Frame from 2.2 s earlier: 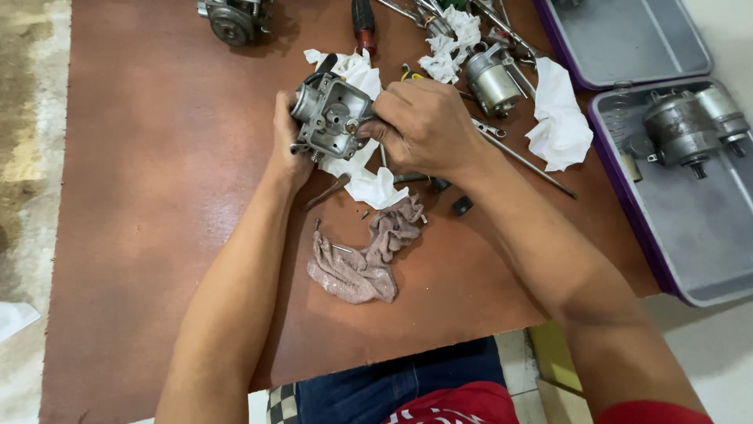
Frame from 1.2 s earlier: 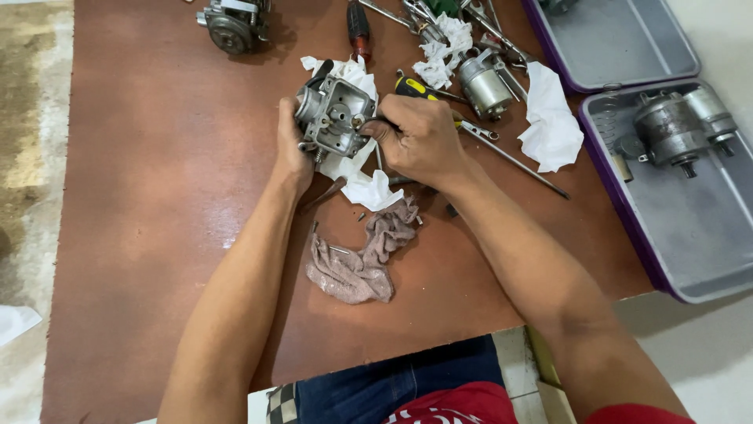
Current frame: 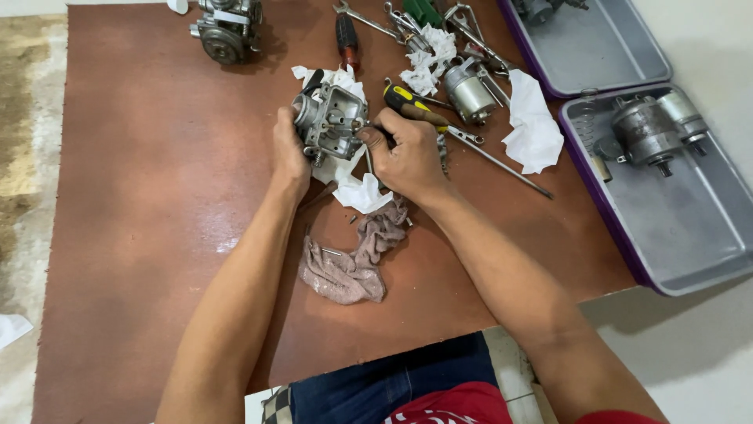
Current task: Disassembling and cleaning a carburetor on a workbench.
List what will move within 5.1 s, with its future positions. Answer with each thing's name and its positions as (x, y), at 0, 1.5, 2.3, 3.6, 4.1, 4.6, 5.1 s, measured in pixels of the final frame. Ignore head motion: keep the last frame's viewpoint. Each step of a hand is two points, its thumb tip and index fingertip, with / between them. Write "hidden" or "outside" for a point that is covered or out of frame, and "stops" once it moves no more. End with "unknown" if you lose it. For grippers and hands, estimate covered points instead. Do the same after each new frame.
open silver carburetor body: (331, 121) (315, 114) (285, 114) (320, 137) stops
small silver cylindrical starter motor: (469, 94) (469, 94) (467, 88) (435, 73) (417, 79) stops
left hand: (302, 105)/(319, 120) (270, 103)/(294, 113) (240, 109)/(281, 100) (279, 122)/(292, 127) (305, 141)/(295, 125) (282, 122)/(293, 130) (283, 121)/(292, 132)
right hand: (356, 125)/(371, 141) (366, 128)/(381, 132) (466, 87)/(496, 71) (461, 49)/(423, 72) (438, 54)/(399, 89) (434, 59)/(397, 91) (436, 61)/(401, 85)

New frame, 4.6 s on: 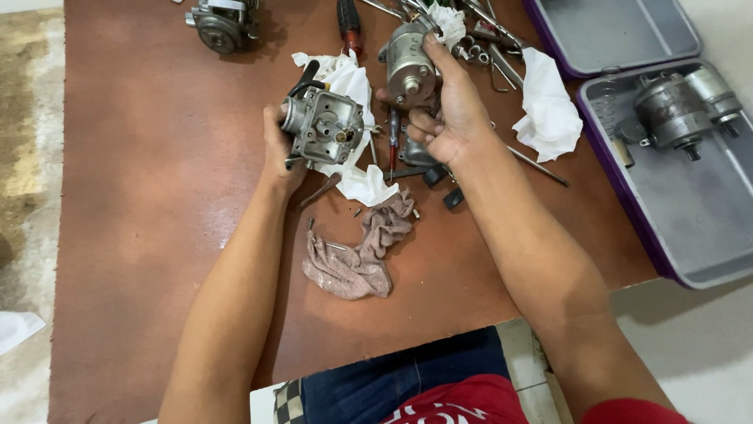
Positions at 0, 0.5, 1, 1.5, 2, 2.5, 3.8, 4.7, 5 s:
open silver carburetor body: (325, 126) (324, 123) (343, 118) (342, 119) (349, 122) (345, 114) hidden (347, 143) (347, 143)
small silver cylindrical starter motor: (411, 67) (415, 67) (423, 66) (421, 68) (419, 71) (416, 73) (377, 80) (354, 79) (347, 70)
small steel wrench: hidden hidden hidden hidden hidden hidden hidden (406, 97) (391, 92)
left hand: (282, 111)/(294, 119) (282, 110)/(293, 121) (314, 103)/(322, 113) (315, 104)/(321, 112) (338, 115)/(331, 109) (336, 100)/(301, 100) (406, 125)/(362, 28) (389, 115)/(352, 29) (382, 110)/(345, 21)
right hand: (434, 38)/(396, 74) (436, 41)/(401, 68) (441, 43)/(409, 74) (437, 47)/(410, 76) (434, 50)/(404, 83) (431, 52)/(407, 85) (394, 66)/(385, 104) (423, 84)/(399, 96) (415, 100)/(406, 86)

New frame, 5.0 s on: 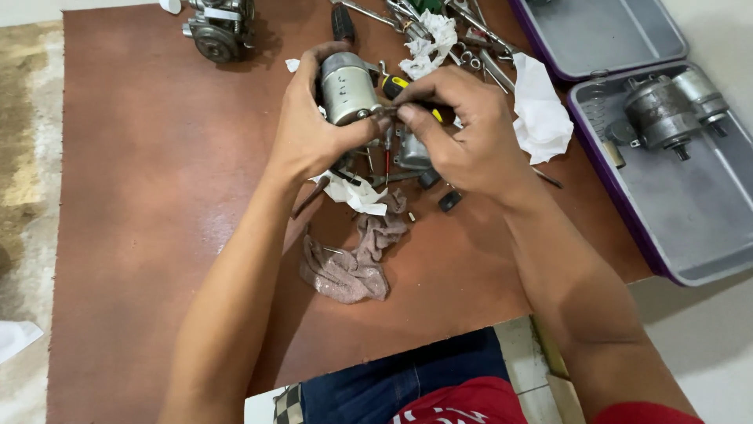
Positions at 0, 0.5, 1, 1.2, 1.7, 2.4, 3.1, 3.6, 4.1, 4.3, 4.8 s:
small silver cylindrical starter motor: (348, 90) (349, 91) (348, 91) (347, 87) (344, 85) (342, 85) (344, 96) (357, 110) (361, 111) stops
small steel wrench: (389, 110) (383, 110) (380, 112) (378, 110) (381, 120) (386, 115) (375, 110) (378, 95) (376, 92) (379, 87) (426, 50)
left hand: (381, 127)/(346, 45) (383, 133)/(348, 55) (384, 133)/(348, 56) (381, 125)/(347, 51) (386, 117)/(340, 50) (385, 102)/(332, 54) (311, 75)/(349, 68) (335, 72)/(351, 97) (344, 71)/(351, 84) (335, 66)/(353, 99) (338, 65)/(347, 97)
right hand: (412, 117)/(404, 104) (404, 113)/(398, 100) (393, 115)/(386, 104) (389, 115)/(382, 101) (373, 118)/(387, 98) (375, 111)/(388, 91) (360, 116)/(367, 85) (398, 92)/(391, 74) (393, 74)/(374, 72) (412, 79)/(394, 78) (426, 42)/(424, 24)

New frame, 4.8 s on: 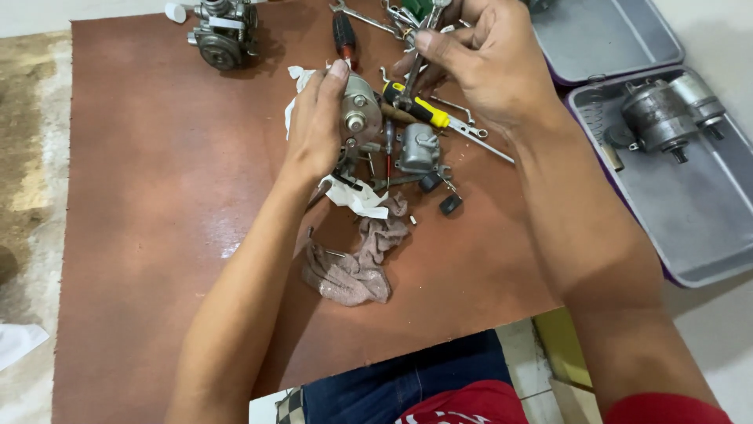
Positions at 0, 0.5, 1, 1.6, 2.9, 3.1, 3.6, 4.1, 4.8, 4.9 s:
small silver cylindrical starter motor: (359, 110) (361, 109) (360, 110) (359, 111) (365, 115) (357, 114) (465, 84) (484, 102) (466, 101) (468, 94)
small steel wrench: (420, 54) (411, 55) (388, 102) (381, 102) (393, 133) (380, 129) hidden hidden hidden hidden
left hand: (334, 70)/(345, 101) (341, 73)/(350, 103) (341, 73)/(350, 101) (345, 74)/(354, 91) (341, 72)/(351, 102) (325, 69)/(366, 97) (327, 59)/(352, 86) (324, 59)/(347, 80) (318, 62)/(339, 70) (308, 59)/(336, 72)
right hand: (420, 46)/(418, 29) (414, 41)/(414, 25) (407, 105)/(395, 101) (403, 104)/(391, 98) (366, 155)/(356, 87) (347, 144)/(352, 83) (460, 77)/(479, 64) (467, 93)/(494, 75) (462, 74)/(478, 59) (466, 80)/(458, 71)

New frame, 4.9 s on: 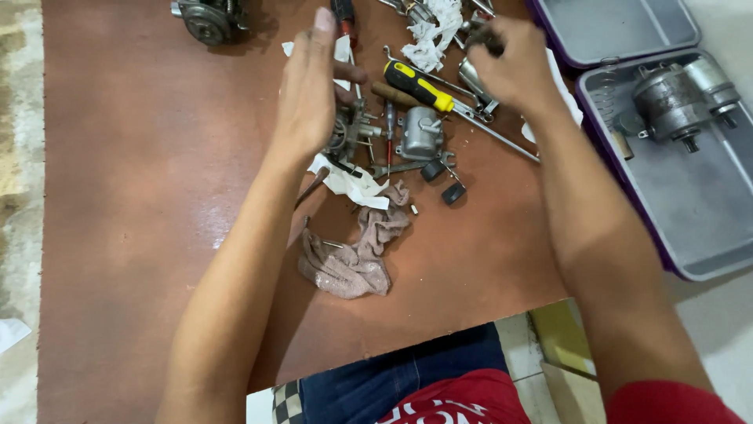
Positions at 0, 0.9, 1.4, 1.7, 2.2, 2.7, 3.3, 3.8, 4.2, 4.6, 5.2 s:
open silver carburetor body: (344, 127) (344, 127) (344, 127) (344, 127) (362, 122) (361, 119) (360, 119) (357, 116) (353, 113) (356, 114) (347, 113)
gray metal carburetor float bowl: (421, 133) (421, 133) (421, 133) (421, 133) (427, 133) (430, 120) (485, 80) (474, 89) (459, 91) (458, 95) (460, 100)
left hand: (317, 25)/(343, 40) (318, 47)/(320, 70) (341, 71)/(334, 91) (353, 85)/(339, 93) (325, 74)/(331, 96) (319, 72)/(325, 99) (317, 74)/(323, 101) (309, 72)/(322, 95) (303, 70)/(320, 96) (303, 71)/(322, 96) (295, 69)/(317, 96)
right hand: (482, 55)/(473, 45) (455, 129)/(447, 124) (460, 140)/(460, 129) (457, 144)/(455, 133) (420, 141)/(431, 107) (424, 135)/(426, 102) (508, 65)/(469, 69) (504, 75)/(470, 72) (486, 98)/(456, 76) (480, 104)/(451, 88) (491, 107)/(462, 73)

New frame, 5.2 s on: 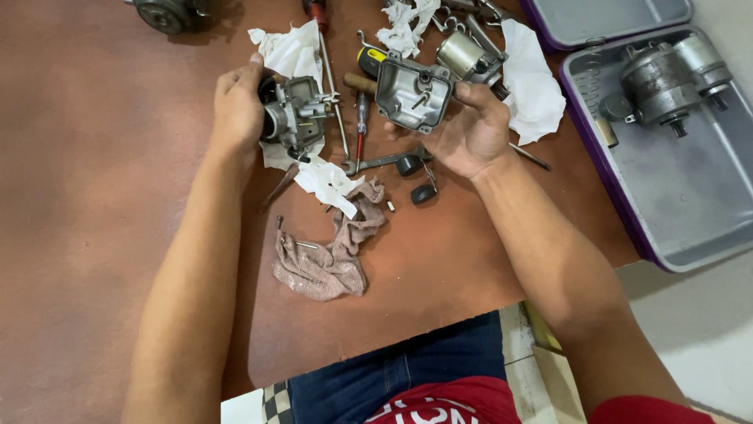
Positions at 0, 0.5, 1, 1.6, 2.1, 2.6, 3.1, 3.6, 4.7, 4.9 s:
open silver carburetor body: (291, 112) (266, 110) (259, 118) (262, 121) stops
gray metal carburetor float bowl: (414, 94) (413, 96) (413, 98) (414, 103) (412, 106) (411, 100) (386, 119) (386, 122) (393, 124) (393, 124)
black twin carburetor float: (420, 178) (420, 178) (420, 178) (420, 178) (420, 178) (420, 178) (420, 178) (420, 178) (419, 149) (447, 129)
left hand: (254, 56)/(282, 85) (219, 60)/(241, 72) (220, 64)/(245, 79) (221, 65)/(243, 82) (225, 65)/(248, 84) stops
right hand: (463, 95)/(431, 58) (461, 99)/(418, 66) (458, 105)/(419, 69) (466, 108)/(410, 78) (459, 117)/(404, 80) (447, 113)/(409, 68) (390, 146)/(391, 93) (393, 141)/(398, 98) (440, 184)/(420, 124) (478, 161)/(451, 106)

